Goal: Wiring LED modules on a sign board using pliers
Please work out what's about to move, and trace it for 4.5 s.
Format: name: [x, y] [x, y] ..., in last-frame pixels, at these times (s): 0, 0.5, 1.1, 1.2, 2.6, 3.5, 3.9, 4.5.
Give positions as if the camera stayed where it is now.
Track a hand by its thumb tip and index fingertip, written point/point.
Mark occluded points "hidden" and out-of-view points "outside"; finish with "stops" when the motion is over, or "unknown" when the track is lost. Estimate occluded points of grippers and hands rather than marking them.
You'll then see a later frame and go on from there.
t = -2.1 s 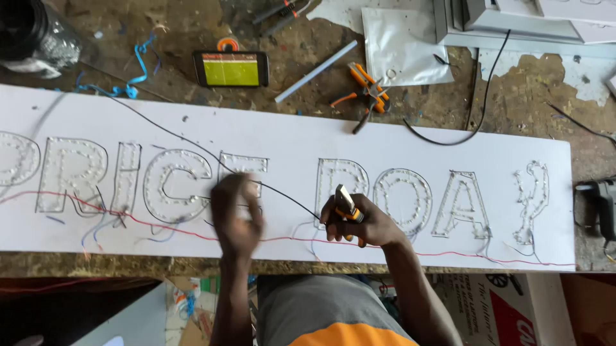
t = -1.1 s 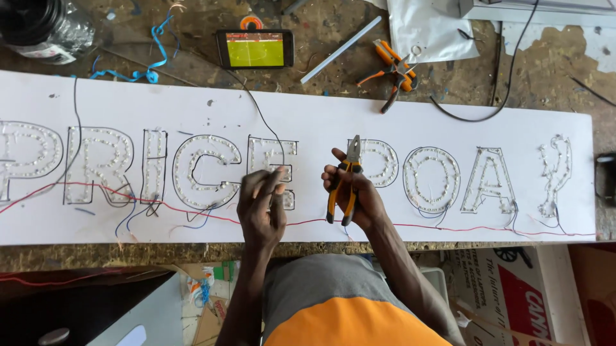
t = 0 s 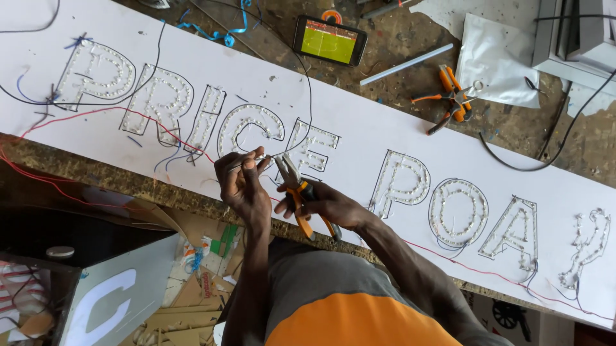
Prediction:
orange and black combination pliers: [300, 192] [294, 179] [283, 186] [280, 192] [258, 191] [271, 188] [313, 195] [402, 194]
long thin black wire: [300, 63] [298, 56] [316, 64] [308, 81] [306, 78] [303, 81] [338, 74] [338, 71]
left hand: [247, 162]/[254, 154] [268, 161]/[274, 157] [262, 180]/[266, 167] [258, 190]/[265, 177] [231, 187]/[248, 186] [226, 197]/[239, 189] [235, 231]/[246, 210] [359, 219]/[368, 209]
right hand: [297, 213]/[278, 194] [288, 198]/[281, 179] [277, 205]/[267, 172] [276, 215]/[259, 192] [253, 212]/[247, 196] [268, 214]/[262, 169] [304, 209]/[293, 183] [370, 195]/[377, 185]

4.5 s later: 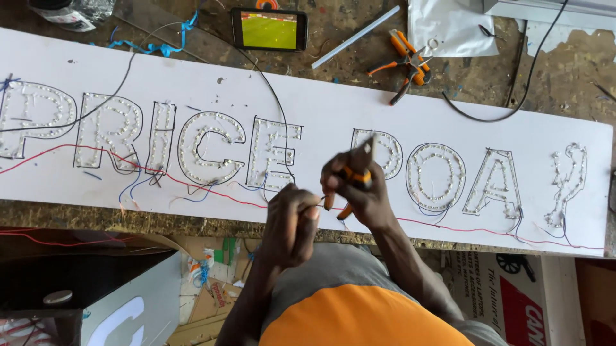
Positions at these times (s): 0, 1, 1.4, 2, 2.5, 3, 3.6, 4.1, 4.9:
orange and black combination pliers: [356, 175] [417, 176] [472, 193] [561, 213] [566, 204] [607, 198] stops
long thin black wire: [252, 63] [272, 49] [314, 75] [406, 141] [402, 134] [491, 154] [531, 167] [519, 173] [515, 180]
short blue lead wire: [555, 235] [555, 235] [555, 235] [555, 235] [555, 235] [555, 235] [555, 235] [575, 233] [591, 228]
left hand: [310, 211]/[320, 198] [381, 185]/[377, 193] [446, 199]/[431, 209] [536, 225]/[528, 232] [543, 213]/[536, 218] [569, 199]/[564, 205] [592, 219]/[588, 222] [579, 235]/[577, 238] [590, 268]/[594, 269]
right hand: [327, 182]/[333, 169] [389, 178]/[397, 156] [446, 192]/[455, 167] [548, 221]/[546, 199] [551, 202]/[559, 187] [604, 198]/outside [612, 213]/[611, 205] [608, 234]/[565, 225] [605, 242]/[603, 239]

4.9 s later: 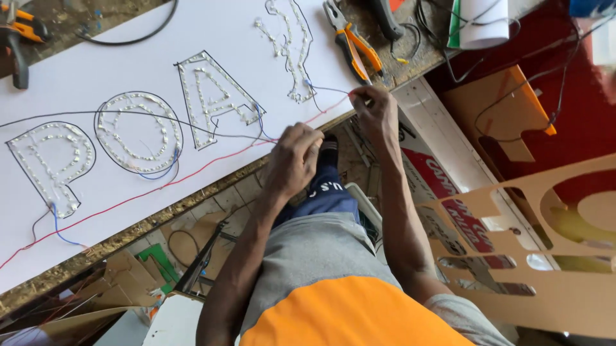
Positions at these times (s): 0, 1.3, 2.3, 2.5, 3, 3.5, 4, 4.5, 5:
long thin black wire: [135, 112] [143, 86] [148, 96] [143, 92] [141, 107] [141, 107] [140, 105] stops
short blue lead wire: [330, 89] [315, 100] [317, 102] [316, 102] [316, 103] [314, 100] [313, 93] stops
left hand: [318, 142]/[324, 139] [312, 119]/[314, 119] [316, 122]/[319, 117] [316, 122]/[320, 119] [318, 121]/[318, 124] [315, 115]/[316, 121] stops
right hand: [352, 95]/[350, 93] [329, 117]/[323, 115] [323, 118]/[322, 113] [324, 119]/[323, 113] [321, 111]/[318, 109] [320, 117]/[317, 121] [316, 113]/[321, 115] [313, 121]/[317, 115] [323, 114]/[322, 109]

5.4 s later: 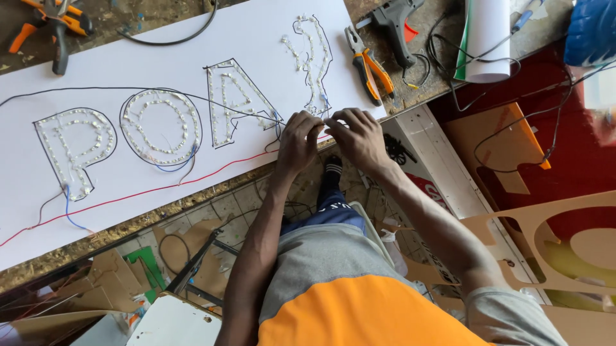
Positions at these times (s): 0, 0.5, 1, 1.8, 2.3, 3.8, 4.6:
long thin black wire: [164, 90] [162, 86] [160, 88] [166, 92] [170, 86] [177, 82] [172, 89]
right hand: [328, 127]/[327, 126] [329, 127]/[330, 139] [327, 124]/[331, 125] [331, 124]/[330, 126] [331, 136]/[332, 117] [326, 128]/[331, 118] [327, 118]/[326, 120]

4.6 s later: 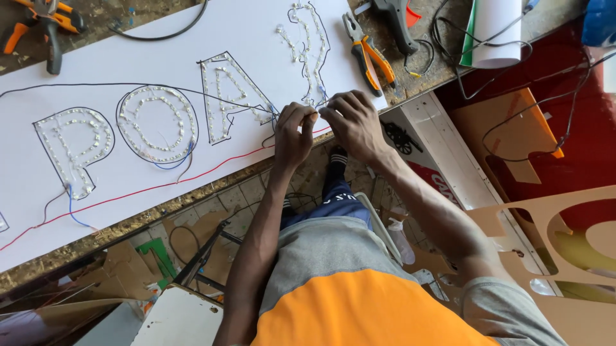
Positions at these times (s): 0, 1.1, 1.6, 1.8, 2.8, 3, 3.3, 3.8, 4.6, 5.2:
long thin black wire: [162, 86] [153, 78] [158, 74] [158, 78] [160, 68] [163, 65] [162, 61] [169, 60] [187, 67] [180, 66]
right hand: [322, 112]/[322, 114] [321, 111]/[325, 116] [324, 97]/[326, 96] [323, 109]/[325, 111] [320, 111]/[325, 116] [322, 118]/[327, 122] [327, 89]/[327, 95] [325, 114]/[327, 115] [342, 109]/[339, 106] [344, 102]/[339, 103]

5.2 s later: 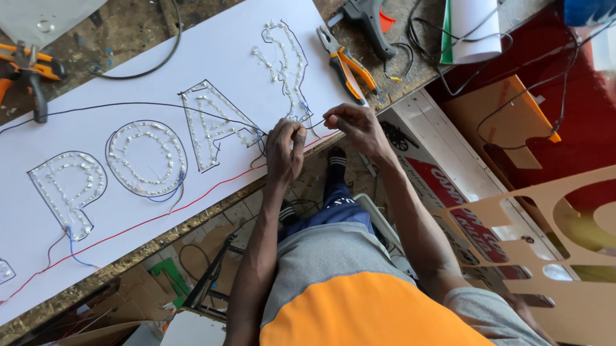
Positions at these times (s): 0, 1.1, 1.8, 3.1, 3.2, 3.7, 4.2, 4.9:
orange and black combination pliers: [344, 62] [340, 60] [331, 87] [341, 78] [343, 77] [355, 82] stops
long thin black wire: [159, 104] [136, 110] [148, 188] [154, 208] [152, 208] [158, 203] [158, 201] [159, 195]
left hand: [301, 126]/[303, 135] [240, 140]/[244, 122] [252, 155]/[248, 158] [249, 171]/[261, 153] [248, 171]/[259, 148] [245, 168]/[260, 154] [244, 171]/[260, 160] [247, 175]/[259, 165]
right hand: [326, 117]/[322, 118] [342, 83]/[345, 50] [328, 112]/[316, 78] [332, 95]/[342, 66] [333, 91]/[339, 57] [294, 148]/[285, 148] [302, 141]/[289, 135] [299, 140]/[302, 140]

